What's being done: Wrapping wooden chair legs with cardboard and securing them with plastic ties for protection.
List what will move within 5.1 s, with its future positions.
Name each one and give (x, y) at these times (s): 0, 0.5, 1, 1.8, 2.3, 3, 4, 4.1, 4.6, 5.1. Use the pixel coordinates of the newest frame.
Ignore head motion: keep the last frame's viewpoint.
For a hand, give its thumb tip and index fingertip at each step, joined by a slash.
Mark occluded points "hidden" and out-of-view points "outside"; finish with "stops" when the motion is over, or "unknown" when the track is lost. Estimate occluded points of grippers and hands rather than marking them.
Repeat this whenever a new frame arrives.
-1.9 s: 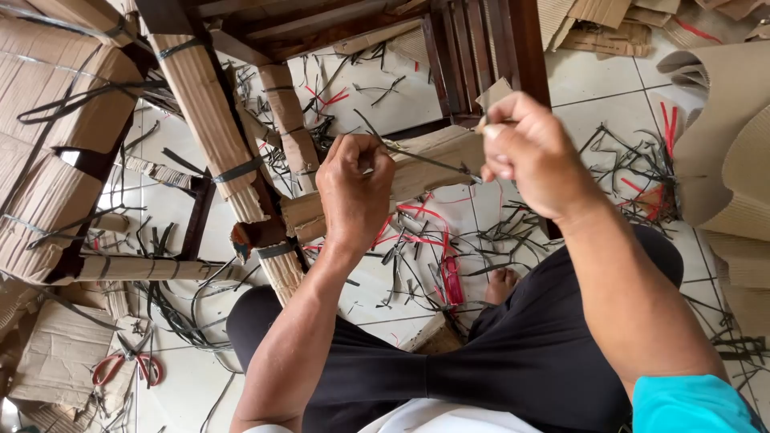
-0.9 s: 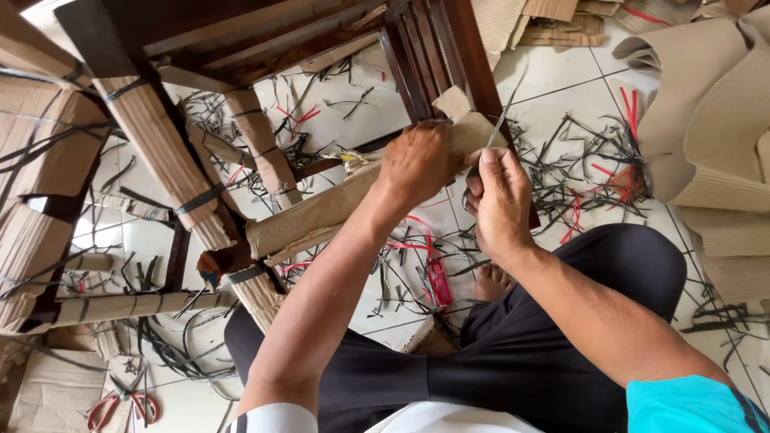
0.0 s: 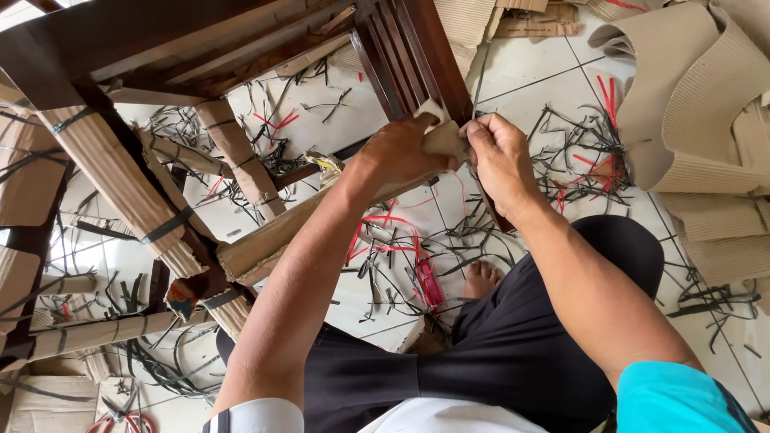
black plastic tie: (474, 118) (467, 125) (467, 143) (463, 179) (483, 178) (469, 176) (481, 194) (483, 200) (477, 214) (476, 209)
long folded cardboard strip: (331, 207) (331, 204) (332, 207) (329, 208) (317, 217) (326, 212) (322, 216) (322, 216) (322, 219) (330, 218)
left hand: (450, 165)/(435, 128) (452, 166)/(443, 138) (443, 172)/(440, 159) (452, 170)/(440, 121) (468, 183)/(447, 138) (452, 171)/(437, 153) (444, 148)/(453, 139) (442, 158)/(449, 146) (459, 172)/(435, 135) (441, 149)/(430, 146)
right hand: (471, 124)/(461, 134) (463, 122)/(454, 134) (459, 166)/(459, 153) (464, 175)/(464, 183) (465, 145)/(463, 147) (482, 189)/(473, 168) (452, 169)/(456, 172) (449, 170)/(455, 173) (444, 190)/(452, 191) (447, 189)/(454, 190)

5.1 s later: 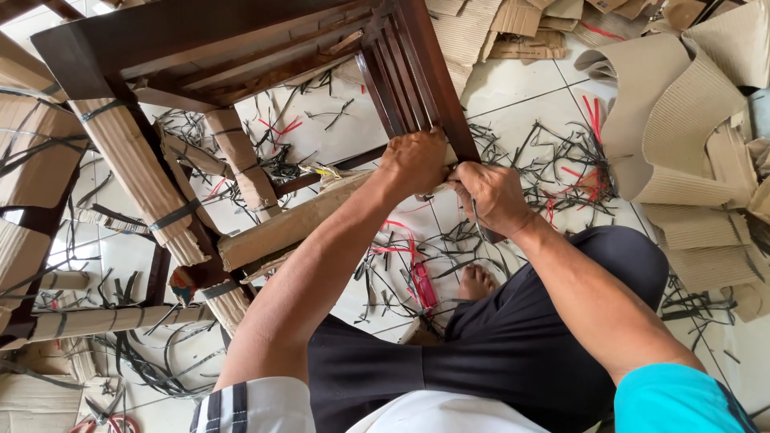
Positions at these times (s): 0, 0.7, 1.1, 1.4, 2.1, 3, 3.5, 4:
black plastic tie: (472, 202) (469, 185) (494, 146) (474, 176) (439, 152) (446, 151) (444, 144) (458, 138)
left hand: (440, 147)/(430, 145) (434, 172)/(436, 153) (442, 172)/(436, 148) (443, 166)/(440, 148) (438, 157)/(443, 147) (444, 158)/(443, 150) (444, 165)/(436, 156) (436, 153)/(435, 153)
right hand: (446, 181)/(452, 182) (450, 148)/(459, 151) (467, 135)/(457, 137) (448, 171)/(442, 160) (429, 174)/(435, 178) (446, 166)/(454, 169) (429, 152)/(445, 144) (470, 131)/(483, 152)

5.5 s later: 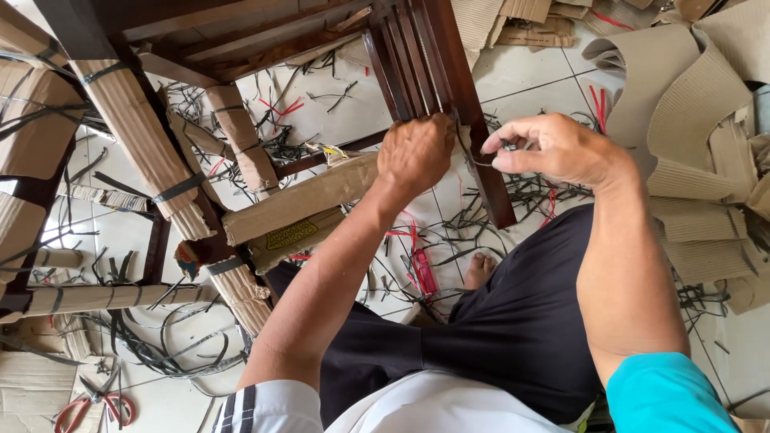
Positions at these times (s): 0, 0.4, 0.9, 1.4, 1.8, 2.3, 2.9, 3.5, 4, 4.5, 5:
black plastic tie: (474, 159) (489, 153) (515, 95) (474, 116) (474, 139) (461, 117) (453, 150) (452, 150) (455, 140) (467, 147) (465, 135)
left hand: (451, 141)/(442, 136) (449, 141)/(437, 129) (454, 134)/(430, 112) (454, 138)/(469, 91) (451, 140)/(444, 128) (456, 140)/(441, 143) (452, 136)/(441, 141) (455, 141)/(443, 147) (458, 140)/(442, 147) (454, 140)/(439, 126) (453, 143)/(455, 123)
right hand: (492, 163)/(485, 152) (498, 126)/(497, 123) (556, 65)/(560, 73) (479, 101)/(486, 102) (500, 143)/(495, 140) (472, 152)/(479, 139) (442, 177)/(440, 166) (452, 171)/(441, 179) (440, 165)/(432, 177) (470, 174)/(459, 185) (480, 123)/(476, 145)

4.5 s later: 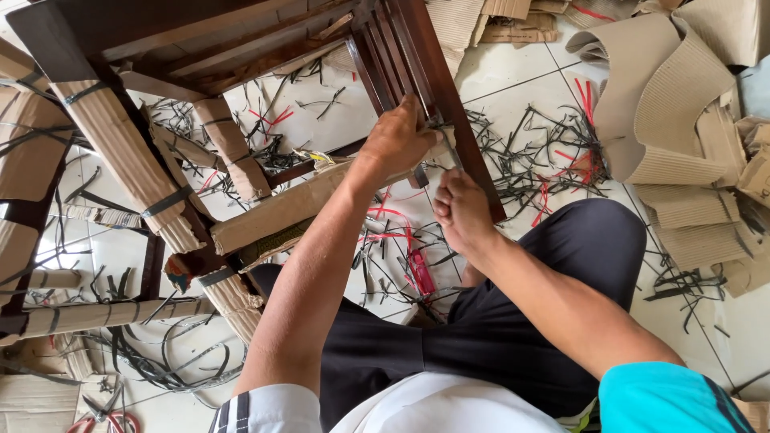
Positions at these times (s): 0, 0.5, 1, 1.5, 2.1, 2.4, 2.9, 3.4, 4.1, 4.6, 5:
black plastic tie: (450, 147) (447, 135) (448, 118) (446, 117) (438, 102) (438, 105) (440, 115) (449, 116) (451, 127) stops
left hand: (436, 141)/(421, 128) (436, 144)/(437, 124) (439, 128)/(443, 120) (440, 123)/(442, 123) (426, 113)/(433, 115) (428, 115)/(432, 118) (428, 116)/(429, 116) (437, 126)/(443, 124) (445, 139)/(450, 139) (442, 136)/(444, 139) (442, 136)/(442, 139)
right hand: (455, 173)/(445, 185) (460, 123)/(458, 145) (454, 104)/(454, 120) (460, 132)/(462, 122) (448, 126)/(449, 129) (463, 111)/(462, 121) (475, 101)/(468, 114) (479, 98)/(470, 112) (483, 102)/(474, 114) (433, 196)/(431, 199) (430, 183)/(429, 177)

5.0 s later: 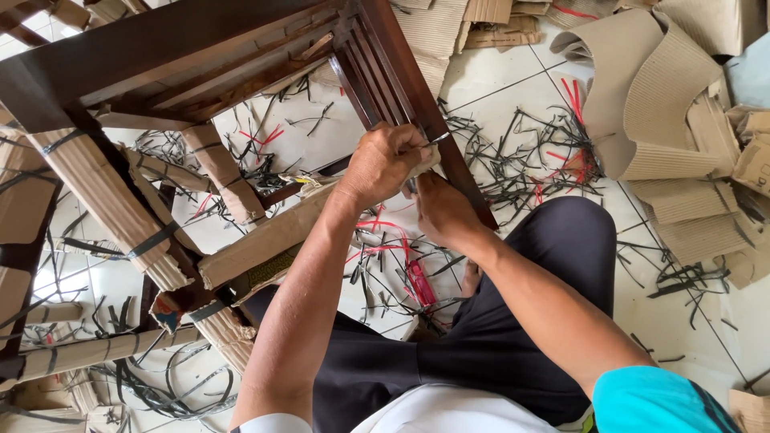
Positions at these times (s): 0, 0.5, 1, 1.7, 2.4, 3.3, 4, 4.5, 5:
black plastic tie: (433, 142) (434, 138) (422, 128) (424, 132) (413, 130) (412, 135) (420, 138) (422, 149) (419, 150)
left hand: (426, 154)/(427, 156) (428, 156)/(435, 155) (428, 165)/(438, 162) (423, 143)/(422, 136) (413, 143)/(408, 123) (399, 144)/(392, 112) (410, 139)/(413, 141) (402, 138)/(391, 140) (403, 111)/(410, 136)
right hand: (420, 198)/(419, 192) (434, 137)/(438, 147) (417, 115)/(429, 122) (443, 151)/(442, 156) (419, 161)/(417, 136) (428, 148)/(427, 150) (423, 131)/(431, 137) (440, 147)/(446, 162) (439, 146)/(433, 159)

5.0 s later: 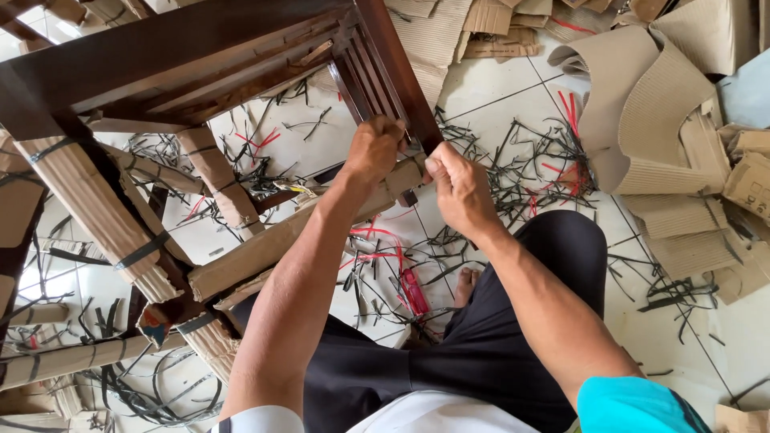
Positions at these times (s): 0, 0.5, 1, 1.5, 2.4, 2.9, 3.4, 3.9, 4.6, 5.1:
left hand: (401, 122)/(408, 147) (409, 110)/(410, 131) (432, 128)/(425, 142) (427, 158)/(431, 150) (428, 154)/(428, 150) (422, 153)/(418, 139) (407, 148)/(407, 121) (412, 162)/(401, 121) (407, 154)/(399, 124) (414, 158)/(418, 151)
right hand: (437, 159)/(431, 172) (448, 155)/(440, 171) (436, 141)/(433, 167) (446, 141)/(441, 163) (431, 160)/(427, 148) (432, 165)/(424, 162) (417, 156)/(414, 155) (423, 153)/(421, 143) (429, 156)/(429, 157) (427, 151)/(422, 155)

